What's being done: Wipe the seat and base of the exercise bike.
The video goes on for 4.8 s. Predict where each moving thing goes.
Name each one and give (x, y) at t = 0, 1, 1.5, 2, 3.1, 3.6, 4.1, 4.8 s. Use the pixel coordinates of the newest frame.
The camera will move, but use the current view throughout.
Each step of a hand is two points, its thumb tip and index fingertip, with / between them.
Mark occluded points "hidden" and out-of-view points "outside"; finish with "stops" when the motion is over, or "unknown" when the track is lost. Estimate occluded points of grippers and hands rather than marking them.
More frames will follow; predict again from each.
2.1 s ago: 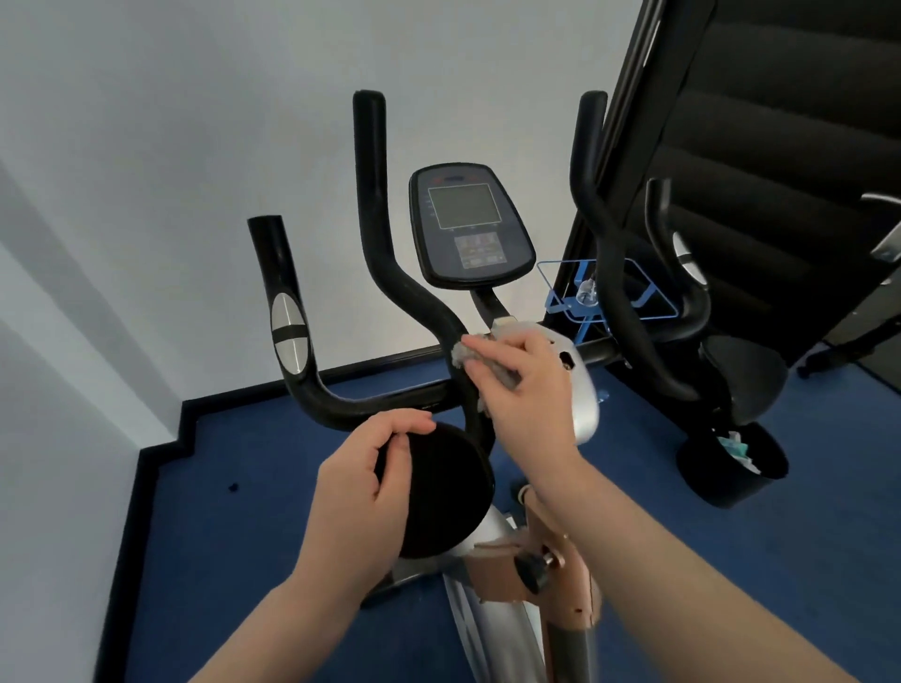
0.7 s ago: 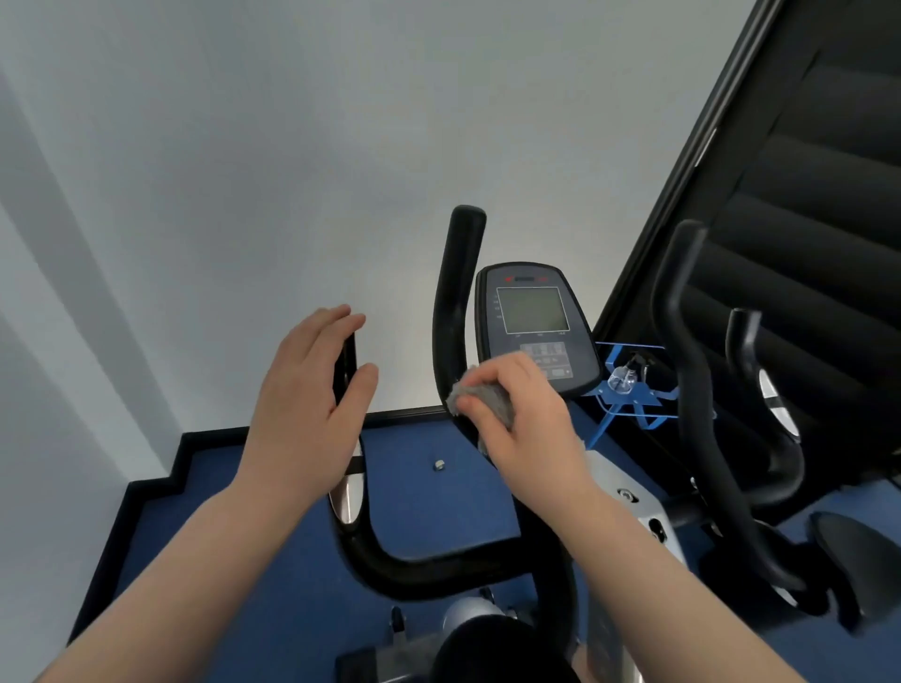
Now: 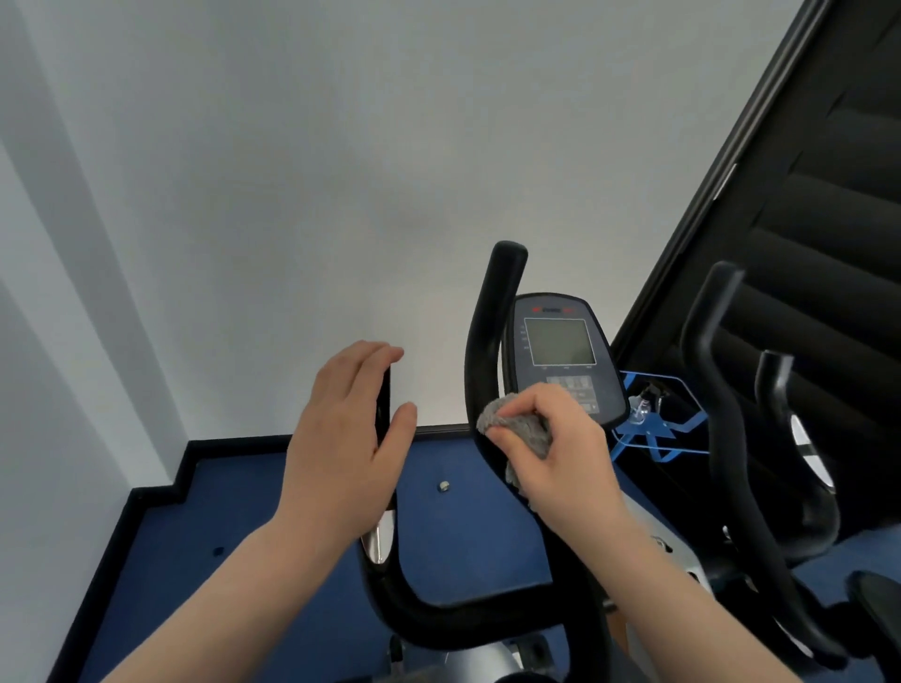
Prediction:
gray cleaning rag: (515, 431) (507, 288) (528, 254) (510, 300) (474, 297) (469, 378) (570, 541) outside
left hand: (408, 403)/(404, 348) (405, 398)/(404, 346) (403, 398)/(404, 346) (404, 398)/(405, 345) (400, 403)/(403, 353) (423, 443)/(410, 375) (524, 618)/(535, 554) (523, 655)/(540, 609)
right hand: (491, 427)/(502, 422) (496, 285)/(494, 280) (519, 224)/(498, 223) (536, 247)/(525, 230) (487, 321)/(466, 325) (463, 399)/(450, 399) (557, 554)/(537, 548) (682, 618)/(665, 591)

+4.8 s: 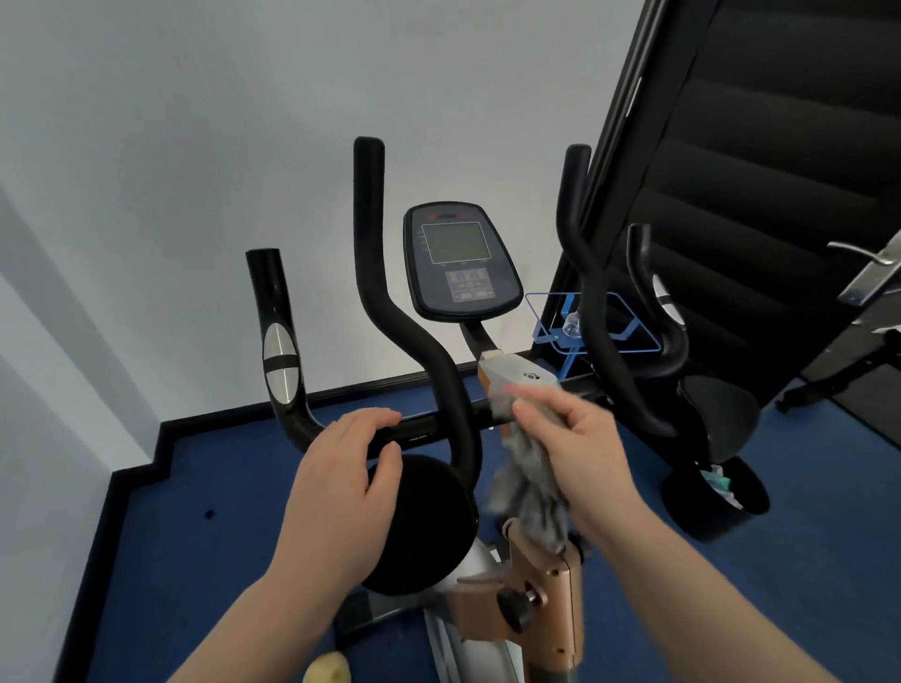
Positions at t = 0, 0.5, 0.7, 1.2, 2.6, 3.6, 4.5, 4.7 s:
gray cleaning rag: (527, 472) (483, 391) (507, 463) (424, 415) (330, 431) (281, 305) (301, 375) (295, 387)
left hand: (393, 437)/(409, 409) (386, 440)/(403, 413) (381, 444)/(401, 414) (364, 503)/(306, 411) (279, 426)/(273, 369) (257, 353)/(248, 294) (253, 404)/(259, 340) (246, 396)/(262, 344)
right hand: (523, 404)/(507, 387) (505, 399)/(476, 396) (502, 405)/(471, 388) (439, 412)/(418, 419) (311, 440)/(325, 416) (266, 295)/(277, 285) (282, 330)/(287, 366) (284, 328)/(311, 391)

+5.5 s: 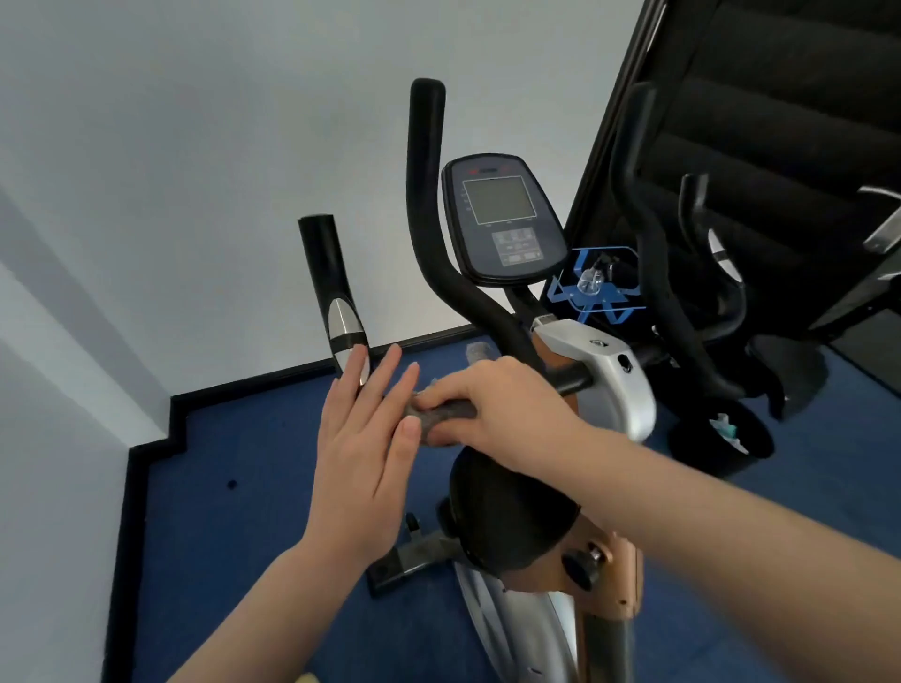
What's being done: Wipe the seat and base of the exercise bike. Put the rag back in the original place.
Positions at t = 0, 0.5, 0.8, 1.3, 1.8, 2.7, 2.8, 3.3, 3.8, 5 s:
gray cleaning rag: (448, 407) (423, 409) (422, 412) outside hidden hidden hidden outside outside (825, 270)
left hand: (406, 408)/(414, 360) (390, 463)/(371, 391) (352, 478)/(363, 410) outside/(470, 643) unknown
right hand: (420, 433)/(409, 404) (409, 425)/(401, 397) (371, 450)/(365, 434) outside unknown

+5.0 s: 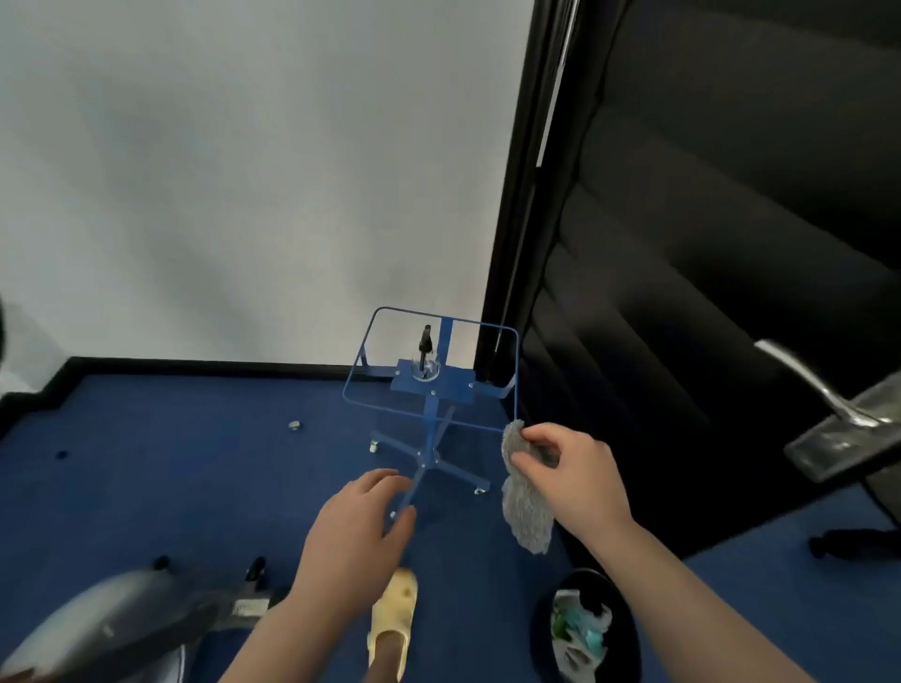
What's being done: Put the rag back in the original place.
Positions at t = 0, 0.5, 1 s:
gray cleaning rag: (524, 487) (458, 356) (448, 381)
left hand: (412, 500)/(417, 477) (400, 340)/(404, 334) (400, 348)/(404, 343)
right hand: (514, 455)/(514, 434) (460, 338)/(463, 333) (444, 359)/(451, 358)

